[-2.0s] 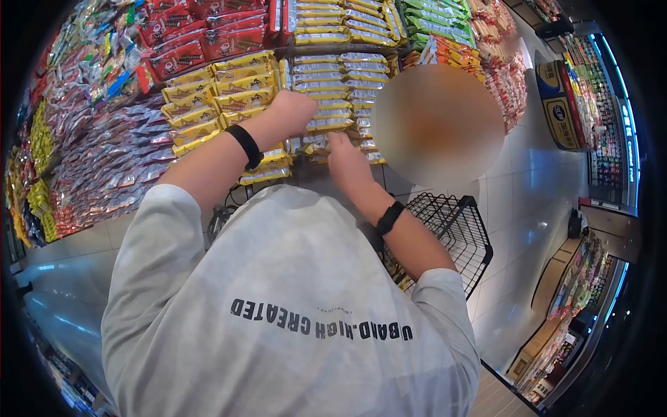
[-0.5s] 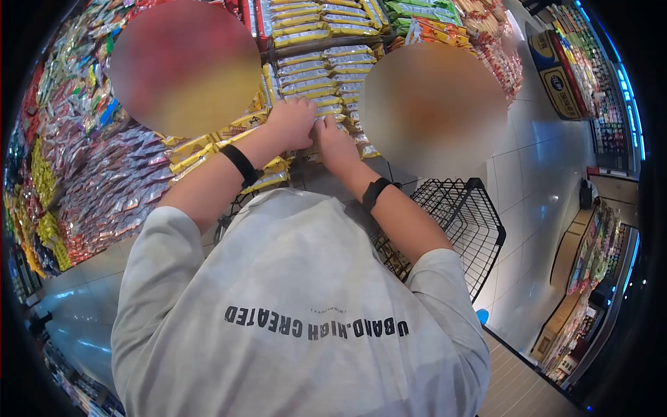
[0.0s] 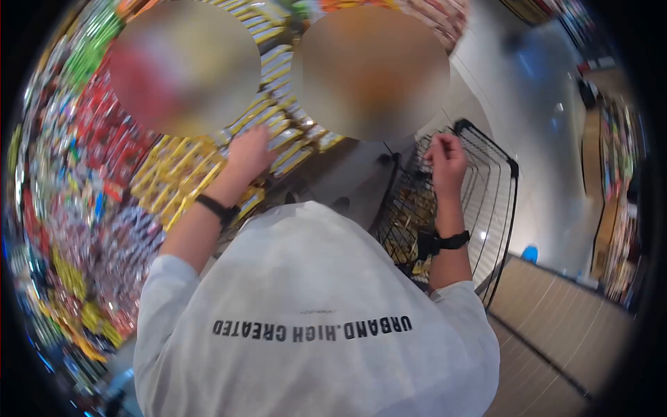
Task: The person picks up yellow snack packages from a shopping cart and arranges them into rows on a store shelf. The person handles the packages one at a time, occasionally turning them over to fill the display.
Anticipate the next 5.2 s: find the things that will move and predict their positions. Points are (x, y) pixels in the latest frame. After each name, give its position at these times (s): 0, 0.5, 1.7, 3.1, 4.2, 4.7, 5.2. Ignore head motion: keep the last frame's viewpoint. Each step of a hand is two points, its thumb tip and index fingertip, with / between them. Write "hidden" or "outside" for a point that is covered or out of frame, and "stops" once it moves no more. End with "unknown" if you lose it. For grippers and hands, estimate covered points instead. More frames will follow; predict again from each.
yellow snack package: hidden hidden (421, 262) (441, 151) (269, 163) (272, 152) hidden
left hand: (271, 154)/(262, 135) (277, 155)/(266, 138) (277, 151)/(266, 134) (274, 152)/(262, 133) (264, 160)/(259, 136) (272, 168)/(260, 139) (280, 166)/(266, 139)
right hand: (434, 139)/(433, 139) (444, 237)/(440, 239) (420, 262)/(414, 258) (446, 156)/(453, 146) (287, 162)/(276, 158) (285, 159)/(277, 150) (315, 137)/(315, 127)

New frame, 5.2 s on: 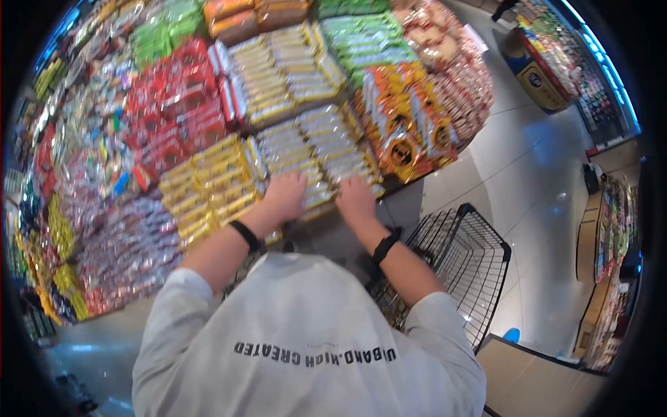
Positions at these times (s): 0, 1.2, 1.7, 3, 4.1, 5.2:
yellow snack package: hidden hidden hidden (408, 296) (381, 222) (314, 203)
left hand: (305, 213)/(299, 185) (314, 207)/(309, 200) (312, 203)/(305, 195) (316, 204)/(308, 195) (295, 207)/(295, 196) (303, 221)/(299, 200)
right hand: (341, 196)/(344, 187) (448, 296)/(446, 296) (416, 309)/(413, 310) (403, 296)/(400, 298) (394, 235)/(398, 220) (319, 221)/(318, 210)

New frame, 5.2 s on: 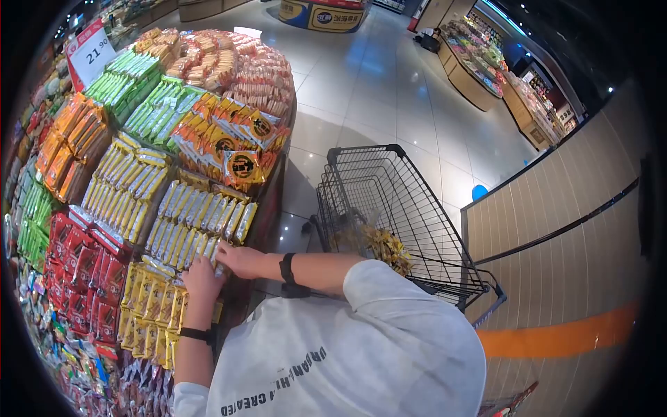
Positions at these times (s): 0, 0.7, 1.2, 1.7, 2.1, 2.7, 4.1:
left hand: (224, 277)/(207, 265) (225, 278)/(210, 272) (228, 278)/(213, 272) (229, 272)/(217, 270) (228, 271)/(218, 268) (243, 260)/(238, 260) (285, 284)/(280, 283)
right hand: (233, 266)/(224, 259) (240, 241)/(241, 222) (242, 234)/(236, 221) (251, 235)/(240, 220) (256, 239)/(245, 222) (383, 233)/(381, 236) (351, 289)/(349, 286)

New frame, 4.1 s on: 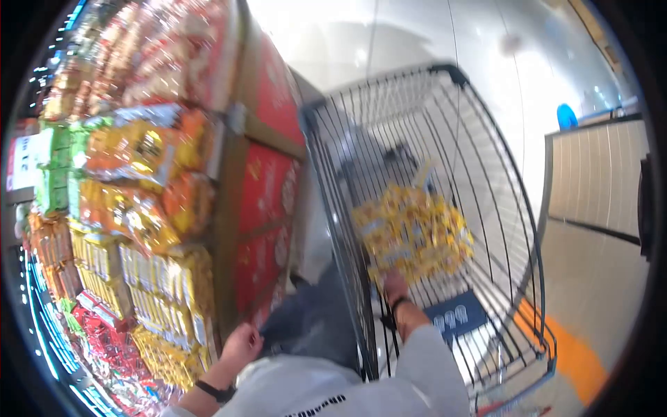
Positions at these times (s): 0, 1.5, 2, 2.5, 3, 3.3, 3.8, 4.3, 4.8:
yellow snack package: (387, 271) (190, 327) (161, 366) (161, 362) (150, 353) (135, 316) (131, 296) stops
left hand: (262, 340)/(256, 339) (169, 375)/(156, 369) (162, 382)/(149, 374) (157, 379)/(146, 374) (159, 379)/(142, 371) (161, 377)/(144, 367) (153, 376)/(144, 369) (137, 335)/(124, 326) (140, 328)/(124, 319)
right hand: (387, 280)/(386, 273) (190, 352)/(180, 334) (159, 384)/(148, 374) (159, 376)/(148, 363) (145, 356)/(134, 348) (130, 321)/(120, 316) (128, 302)/(116, 290) (124, 298)/(115, 291) (119, 317)/(116, 304)

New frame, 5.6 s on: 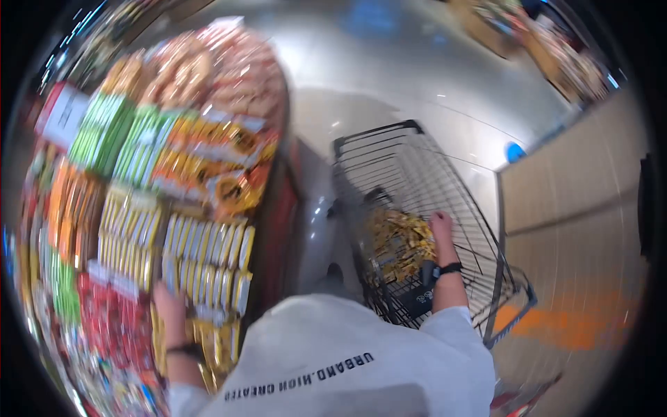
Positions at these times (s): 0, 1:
left hand: (183, 291)/(162, 281) (159, 284)/(152, 279)
right hand: (432, 211)/(430, 213) (418, 240)/(417, 246)

